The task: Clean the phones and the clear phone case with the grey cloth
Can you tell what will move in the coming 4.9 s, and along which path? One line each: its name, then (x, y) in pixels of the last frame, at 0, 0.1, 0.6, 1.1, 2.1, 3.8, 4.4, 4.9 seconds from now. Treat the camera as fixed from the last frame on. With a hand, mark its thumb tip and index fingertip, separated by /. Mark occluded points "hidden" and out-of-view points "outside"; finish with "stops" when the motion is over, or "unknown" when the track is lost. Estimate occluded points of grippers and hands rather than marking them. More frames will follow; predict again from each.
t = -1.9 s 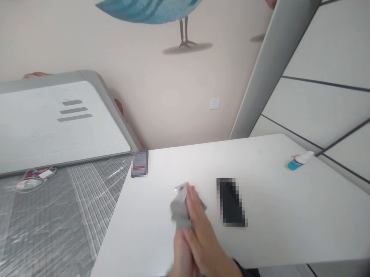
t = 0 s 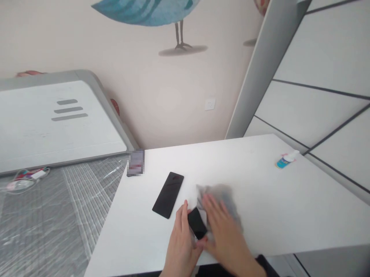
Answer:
grey cleaning cloth: (221, 203) (208, 218) (210, 212) (210, 209) (211, 204) (208, 214) (210, 203) (218, 206)
lilac smartphone: (201, 220) (210, 213) (194, 223) (194, 224) (199, 229) (214, 204) (198, 222) (199, 219)
left hand: (196, 237)/(186, 204) (196, 237)/(186, 204) (198, 238)/(186, 205) (196, 240)/(185, 205) (194, 241)/(183, 208) (184, 230)/(181, 206) (197, 239)/(187, 204) (196, 237)/(187, 203)
right hand: (196, 243)/(196, 207) (197, 242)/(193, 209) (193, 255)/(188, 216) (195, 248)/(195, 210) (196, 238)/(194, 210) (200, 240)/(193, 220) (198, 241)/(196, 205) (207, 254)/(203, 208)

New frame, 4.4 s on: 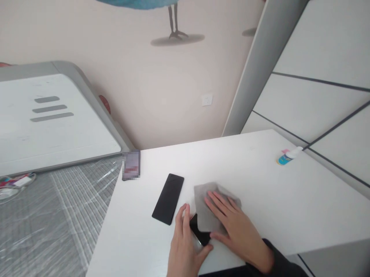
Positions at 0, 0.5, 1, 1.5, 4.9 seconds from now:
grey cleaning cloth: (213, 206) (220, 208) (209, 212) (212, 205) (255, 195)
lilac smartphone: (201, 228) (201, 224) (193, 229) (203, 232) (207, 245)
left hand: (199, 244)/(188, 208) (199, 243)/(188, 207) (198, 244)/(188, 208) (200, 244)/(189, 208) (187, 242)/(208, 228)
right hand: (201, 248)/(198, 209) (211, 261)/(206, 212) (205, 269)/(197, 219) (204, 260)/(198, 208) (231, 262)/(230, 264)

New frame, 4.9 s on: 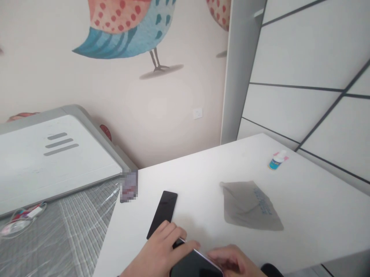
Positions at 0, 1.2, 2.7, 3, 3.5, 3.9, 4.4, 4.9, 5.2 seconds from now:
grey cleaning cloth: (250, 205) (250, 205) (251, 202) (231, 207) (237, 219) (225, 220) (196, 240) (197, 235) (195, 247)
lilac smartphone: (195, 264) (173, 248) (171, 249) (172, 244) (162, 216) (158, 223) stops
clear phone case: (198, 262) (178, 246) (197, 239) (197, 239) (197, 239) (199, 239) (184, 266) (183, 266) (193, 236)
left hand: (180, 262)/(197, 244) (178, 269)/(173, 219) (153, 229)/(178, 217) (154, 228)/(180, 213) (171, 212)/(165, 198) (206, 261)/(178, 225) (188, 268)/(168, 228) (189, 267)/(173, 228) (190, 266)/(174, 229)
right hand: outside (179, 263)/(173, 243) (231, 205)/(230, 193) (242, 201)/(232, 196) (247, 203)/(234, 199) (225, 221)/(214, 202) outside/(184, 245) outside/(186, 241) outside/(184, 248)

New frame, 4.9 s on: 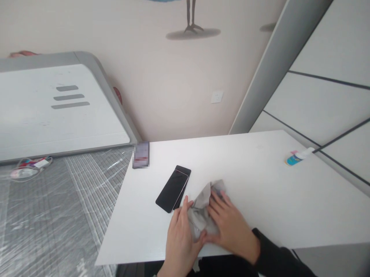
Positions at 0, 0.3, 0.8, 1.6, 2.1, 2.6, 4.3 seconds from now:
grey cleaning cloth: (205, 208) (203, 217) (209, 199) (215, 192) (204, 213) (213, 194) (257, 198)
clear phone case: (197, 229) (207, 208) (200, 215) (205, 213) (204, 208) (204, 214) (209, 212)
left hand: (196, 231)/(187, 198) (196, 231)/(188, 199) (198, 228)/(186, 198) (198, 230)/(189, 198) (199, 231)/(187, 197) (200, 228)/(188, 198) (200, 233)/(204, 216)
right hand: (199, 250)/(196, 210) (201, 257)/(194, 216) (203, 230)/(198, 201) (215, 235)/(206, 211) (208, 234)/(202, 205) (208, 236)/(202, 210) (254, 193)/(247, 186)

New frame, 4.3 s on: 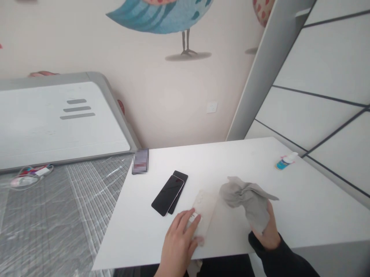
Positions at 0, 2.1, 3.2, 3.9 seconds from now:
grey cleaning cloth: (247, 199) (200, 208) (201, 217) (202, 209)
clear phone case: (203, 214) hidden (202, 203) hidden
left hand: (196, 236)/(199, 218) (193, 233)/(183, 205) stops
right hand: (244, 194)/(238, 188) (197, 236)/(193, 202) (203, 242)/(193, 215) (197, 252)/(189, 209)

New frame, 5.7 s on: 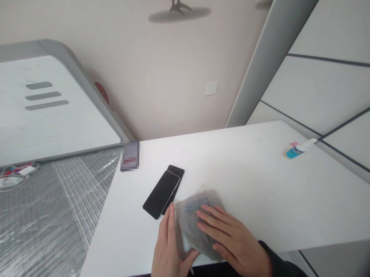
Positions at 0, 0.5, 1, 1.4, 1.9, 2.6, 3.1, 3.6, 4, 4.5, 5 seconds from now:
grey cleaning cloth: (200, 219) (200, 218) (205, 211) (200, 233) (211, 224) (206, 206) (199, 220) (202, 209) (207, 210) (204, 196) (200, 206)
clear phone case: (190, 235) (188, 234) (192, 234) (201, 219) (202, 217) (205, 229) (209, 216) (199, 233) (199, 231) (201, 221) (199, 230)
left hand: (185, 239)/(172, 209) (175, 239)/(175, 219) (187, 235)/(186, 221) (190, 240)/(197, 232) (190, 240)/(201, 234) (200, 249)/(189, 212) (201, 242)/(183, 211) (199, 238)/(181, 210) (199, 239)/(181, 209) (199, 236)/(181, 207) (197, 236)/(181, 207)
right hand: (207, 247)/(193, 226) (200, 226)/(187, 209) (201, 219)/(195, 196) (195, 242)/(189, 215) (212, 225)/(206, 217) (214, 218)/(207, 212) (204, 274)/(197, 221) (205, 273)/(197, 221) (211, 252)/(205, 226) (206, 267)/(199, 214) (203, 266)/(196, 216)

